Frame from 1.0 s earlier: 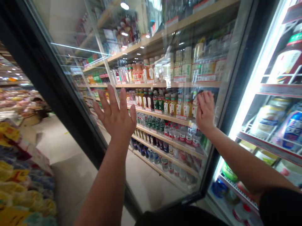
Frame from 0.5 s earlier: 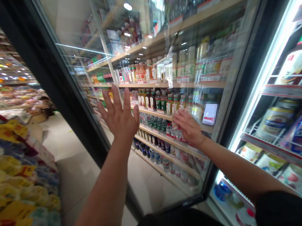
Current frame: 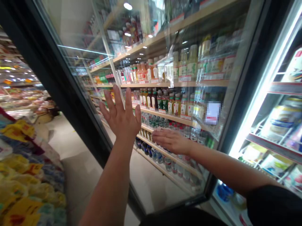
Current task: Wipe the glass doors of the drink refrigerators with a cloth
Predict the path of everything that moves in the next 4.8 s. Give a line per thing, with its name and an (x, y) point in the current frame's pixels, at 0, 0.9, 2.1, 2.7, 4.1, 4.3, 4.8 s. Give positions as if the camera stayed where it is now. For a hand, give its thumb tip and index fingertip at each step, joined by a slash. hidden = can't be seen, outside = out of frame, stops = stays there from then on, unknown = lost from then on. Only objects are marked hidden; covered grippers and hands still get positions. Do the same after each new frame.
small beige cloth: (159, 134) (156, 104) (151, 67) (183, 55) (192, 120) (196, 108) (174, 117)
right hand: (162, 140)/(150, 137) (158, 113)/(145, 108) (155, 72)/(141, 64) (182, 66)/(175, 48) (193, 121)/(192, 114) (192, 117)/(192, 108) (173, 125)/(168, 115)

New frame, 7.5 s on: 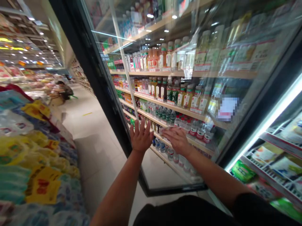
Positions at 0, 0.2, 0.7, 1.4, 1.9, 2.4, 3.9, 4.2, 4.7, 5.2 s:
small beige cloth: (170, 132) (174, 121) (180, 122) (185, 129) (178, 114) (179, 97) (189, 119) (214, 107) (222, 111) (235, 110)
glass refrigerator door: (175, 94) (173, 92) (172, 90) (167, 88) (168, 87) (167, 87) (169, 84) (167, 84) (166, 85) (169, 87)
right hand: (168, 137)/(161, 134) (171, 129)/(165, 124) (176, 130)/(170, 126) (181, 133)/(175, 129) (172, 121)/(166, 114) (173, 108)/(168, 97) (188, 124)/(181, 116) (209, 115)/(207, 105) (218, 119)/(224, 107) (230, 113)/(239, 102)

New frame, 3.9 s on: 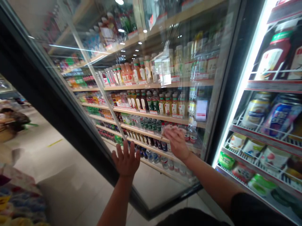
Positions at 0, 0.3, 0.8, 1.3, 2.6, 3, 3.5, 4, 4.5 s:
small beige cloth: (172, 132) (190, 116) (198, 117) (207, 114) (145, 122) (134, 125) (152, 134) (164, 138) (177, 131)
glass refrigerator door: (146, 100) (144, 101) (144, 102) (147, 103) (150, 106) (149, 106) (147, 106) (143, 105) (142, 104)
right hand: (172, 136)/(164, 131) (188, 123)/(184, 115) (196, 124)/(198, 113) (204, 117)/(208, 107) (141, 129)/(128, 125) (130, 136)/(120, 129) (152, 139)/(141, 136) (163, 141)/(154, 139) (178, 134)/(168, 131)

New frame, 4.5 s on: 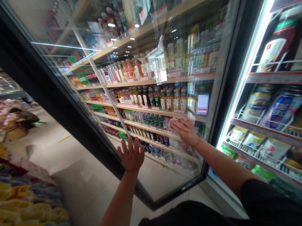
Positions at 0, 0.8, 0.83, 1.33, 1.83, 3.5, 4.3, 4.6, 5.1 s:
small beige cloth: (178, 124) (213, 115) (212, 118) (184, 123) (169, 133) (162, 207) hidden hidden hidden
glass refrigerator door: (144, 99) (145, 99) (145, 99) (148, 99) (150, 98) (146, 130) outside outside outside
left hand: (142, 145)/(137, 138) (142, 146)/(138, 138) (142, 146)/(138, 139) (141, 146)/(137, 139) (141, 146)/(137, 139) outside unknown
right hand: (179, 127)/(170, 124) (209, 117)/(214, 107) (209, 118)/(214, 108) (184, 127)/(181, 117) (168, 135)/(159, 131) (156, 219)/(157, 199) unknown

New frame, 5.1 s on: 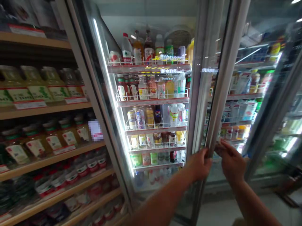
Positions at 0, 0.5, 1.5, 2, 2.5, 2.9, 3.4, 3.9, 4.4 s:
small beige cloth: (220, 148) (187, 117) (149, 88) (143, 81) (138, 83) (140, 77) (138, 84) (136, 82) (136, 82)
glass refrigerator door: (163, 110) (154, 102) (151, 108) stops
left hand: (213, 161)/(209, 149) (151, 133)/(154, 125) (131, 109)/(126, 98) (131, 109)/(126, 98) (131, 108)/(126, 98) (131, 108)/(126, 98) (87, 134)/(83, 127) (92, 128)/(89, 122) (89, 140)/(88, 133)
right hand: (219, 147)/(220, 141) (189, 118)/(187, 114) (147, 93)/(147, 83) (142, 83)/(140, 75) (139, 90)/(133, 84) (139, 83)/(136, 74) (138, 88)/(136, 78) stops

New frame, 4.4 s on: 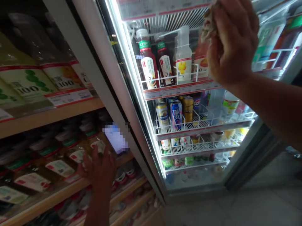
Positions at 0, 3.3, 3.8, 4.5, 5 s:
small beige cloth: (210, 24) hidden (211, 30) (212, 29) (198, 48)
left hand: (112, 156)/(108, 145) (118, 157)/(114, 150) (112, 147)/(110, 140) (119, 145)/(113, 134) (167, 53)/(151, 34)

